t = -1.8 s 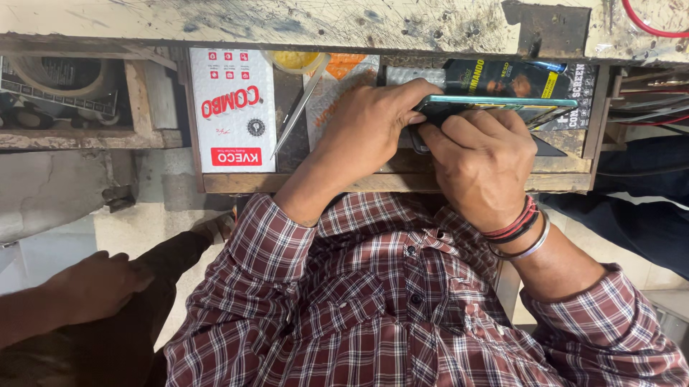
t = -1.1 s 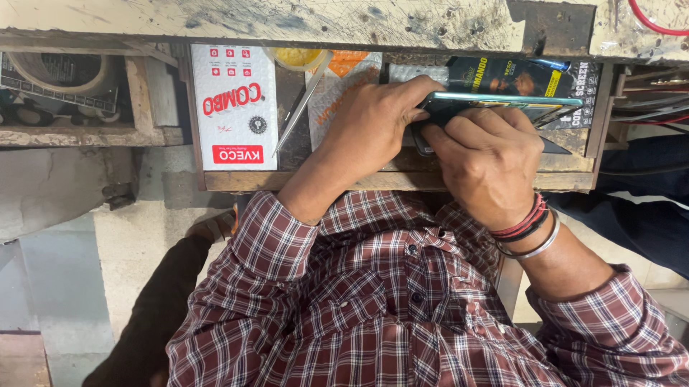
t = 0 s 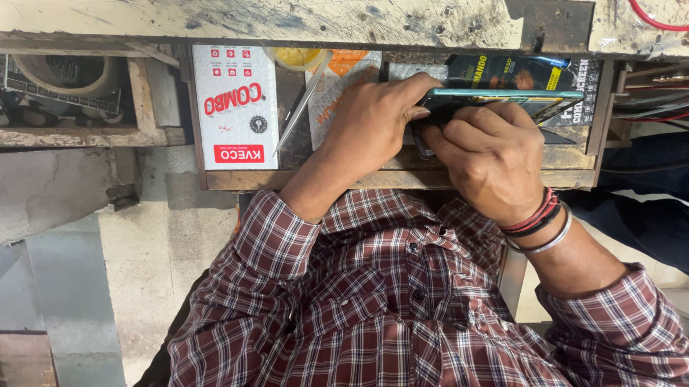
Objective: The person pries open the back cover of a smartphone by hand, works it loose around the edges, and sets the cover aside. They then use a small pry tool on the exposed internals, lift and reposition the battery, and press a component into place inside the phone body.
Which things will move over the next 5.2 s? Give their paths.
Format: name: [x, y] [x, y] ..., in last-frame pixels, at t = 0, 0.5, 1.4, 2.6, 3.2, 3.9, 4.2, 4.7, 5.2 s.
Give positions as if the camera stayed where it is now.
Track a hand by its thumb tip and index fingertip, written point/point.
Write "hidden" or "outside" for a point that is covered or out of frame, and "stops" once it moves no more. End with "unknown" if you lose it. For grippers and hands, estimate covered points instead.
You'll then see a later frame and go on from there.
teal smartphone body: [501, 99] [502, 106] [543, 127] outside outside outside outside outside outside
teal phone back cover: [492, 127] [494, 134] hidden outside outside outside outside outside outside
left hand: [422, 105]/[435, 90] [426, 111]/[437, 96] [450, 127]/[466, 105] outside outside outside outside outside outside
right hand: [443, 146]/[426, 130] [445, 156]/[429, 141] [479, 163]/[480, 131] outside outside outside outside outside outside

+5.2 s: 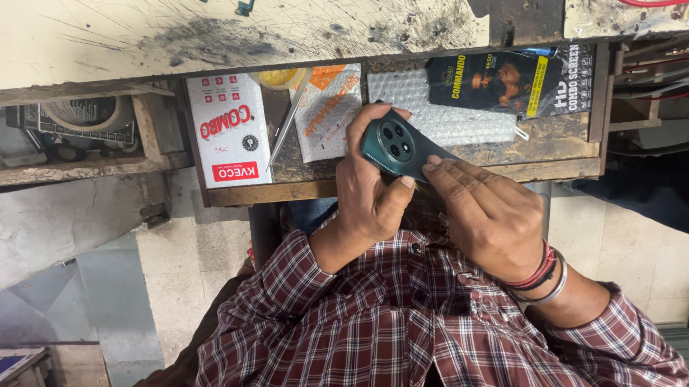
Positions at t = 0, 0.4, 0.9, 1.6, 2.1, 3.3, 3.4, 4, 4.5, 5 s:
teal smartphone body: [424, 170] [411, 173] [408, 181] [395, 181] [395, 179] [318, 199] [313, 196] [264, 148] [297, 123] [344, 123]
teal phone back cover: [426, 162] [414, 165] [411, 176] [398, 176] [398, 173] [324, 193] [319, 190] [269, 139] [303, 113] [351, 112]
left hand: [410, 170]/[379, 111] [390, 169]/[367, 114] [389, 182]/[367, 120] [377, 178]/[356, 125] [377, 181]/[358, 130] [287, 195]/[251, 113] [280, 190]/[244, 108] [228, 141]/[198, 58] [261, 118]/[226, 29] [302, 131]/[264, 39]
right hand: [459, 185]/[435, 164] [439, 190]/[416, 166] [398, 197]/[399, 166] [399, 197]/[388, 170] [396, 202]/[377, 157] [322, 224]/[291, 178] [315, 219]/[283, 173] [260, 169]/[225, 119] [298, 146]/[262, 91] [335, 153]/[306, 94]

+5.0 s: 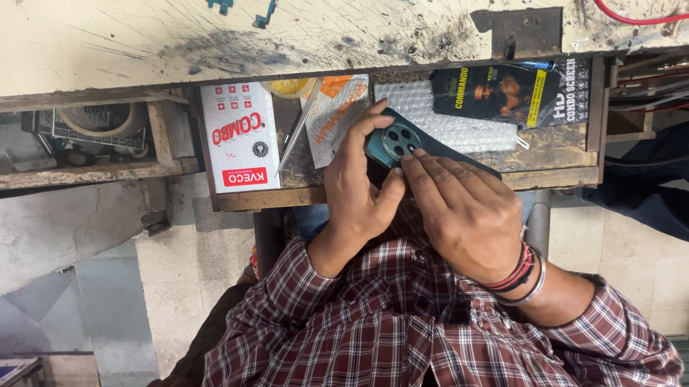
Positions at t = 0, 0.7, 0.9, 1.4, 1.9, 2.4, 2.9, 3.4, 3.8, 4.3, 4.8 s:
teal smartphone body: [426, 170] [499, 114] [528, 95] hidden hidden hidden hidden hidden outside [499, 181] [470, 197]
teal phone back cover: [431, 164] [507, 103] [535, 82] hidden hidden hidden hidden hidden outside [511, 180] [473, 207]
left hand: [395, 171]/[381, 124] [488, 126]/[444, 26] [521, 97]/outside unknown
right hand: [423, 186]/[412, 158] [528, 123]/[503, 81] [551, 101]/[561, 51] unknown

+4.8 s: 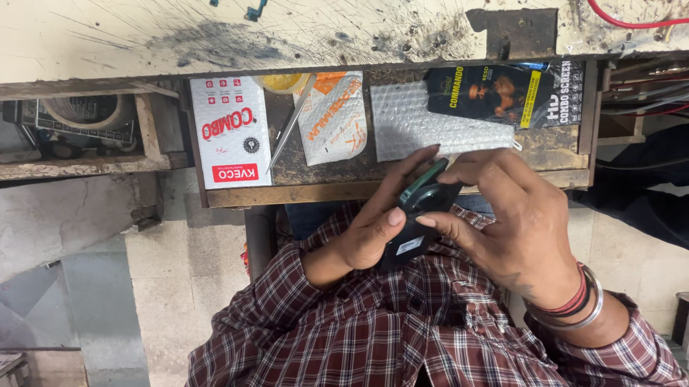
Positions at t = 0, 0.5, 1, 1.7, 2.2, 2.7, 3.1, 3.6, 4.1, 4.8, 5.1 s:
teal smartphone body: [412, 211] [381, 209] [370, 218] [365, 224] [363, 229] [364, 234] [362, 238] [366, 237] [364, 245] [370, 241] [365, 249]
teal phone back cover: [416, 223] [386, 229] [373, 237] [367, 243] [364, 247] [364, 252] [361, 255] [365, 254] [363, 261] [369, 257] [364, 264]
left hand: [400, 211]/[429, 149] [361, 212]/[402, 182] [354, 220]/[390, 193] [351, 226]/[387, 204] [352, 231]/[383, 209] [352, 236]/[381, 217] [352, 238]/[380, 221] [355, 237]/[384, 219] [353, 247]/[378, 230] [360, 237]/[387, 221] [356, 247]/[380, 231]
right hand: [422, 219]/[447, 175] [379, 221]/[392, 201] [368, 228]/[375, 215] [365, 235]/[372, 227] [365, 240]/[371, 232] [366, 245]/[371, 238] [365, 248]/[370, 241] [369, 248]/[374, 241] [369, 257]/[372, 251] [366, 251]/[369, 240] [362, 259]/[365, 251]

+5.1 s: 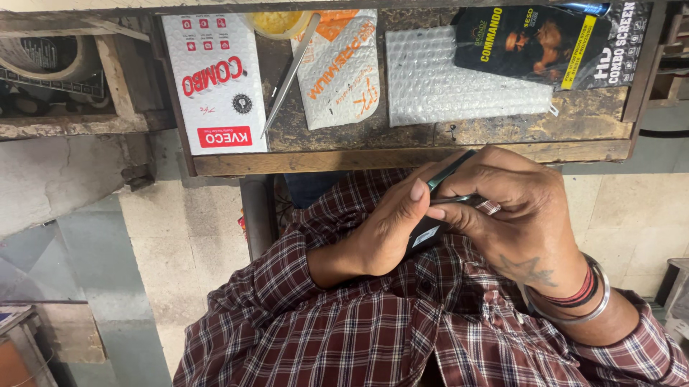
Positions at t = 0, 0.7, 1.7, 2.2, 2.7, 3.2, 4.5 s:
teal smartphone body: [436, 191] [429, 198] [410, 217] [396, 222] [377, 246] [368, 211] [446, 193]
teal phone back cover: [433, 224] [427, 227] [406, 241] [394, 256] [380, 250] [374, 211] [446, 191]
wooden drawer: [404, 88] [404, 88] [404, 88] [404, 88] [404, 88] [404, 88] [396, 143]
left hand: [420, 184]/[463, 155] [415, 191]/[456, 163] [397, 212]/[435, 186] [372, 215]/[409, 228] [363, 214]/[407, 220] [321, 234]/[360, 159] [377, 232]/[381, 222]
right hand: [430, 212]/[439, 194] [427, 219]/[431, 203] [409, 237]/[411, 224] [397, 262]/[396, 248] [380, 255]/[399, 219] [384, 262]/[414, 193] [462, 227]/[489, 170]

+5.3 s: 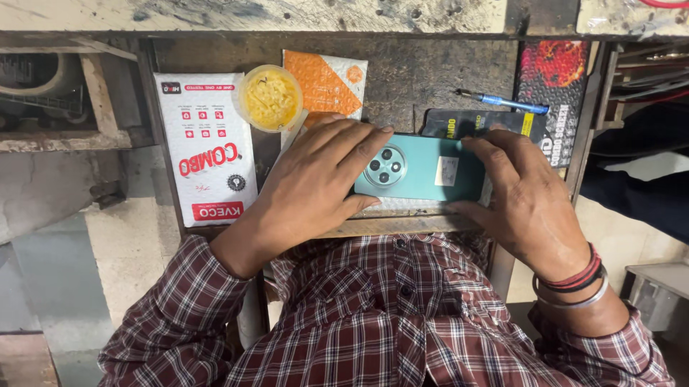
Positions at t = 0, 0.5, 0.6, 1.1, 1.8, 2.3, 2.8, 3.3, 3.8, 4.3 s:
teal smartphone body: [420, 170] [430, 158] [428, 160] [443, 155] [402, 206] [402, 210] [405, 204] [411, 196] stops
teal phone back cover: [420, 168] [428, 158] [427, 159] [438, 151] [407, 180] [412, 183] [427, 174] [435, 168] [438, 170] [439, 173]
left hand: [372, 205]/[383, 130] [396, 197]/[390, 129] [394, 197]/[388, 131] [391, 191]/[393, 120] [371, 223]/[366, 158] [358, 199]/[369, 164] [372, 194]/[372, 156] [382, 178]/[378, 160] [390, 184]/[379, 160] [389, 187]/[379, 163]
right hand: [451, 208]/[471, 137] [466, 192]/[474, 146] [464, 186]/[471, 148] [472, 173]/[478, 141] [445, 196]/[450, 169] [421, 207]/[458, 171] [425, 210]/[506, 164] [431, 202]/[508, 157] [448, 210]/[529, 178] [373, 229]/[383, 203]

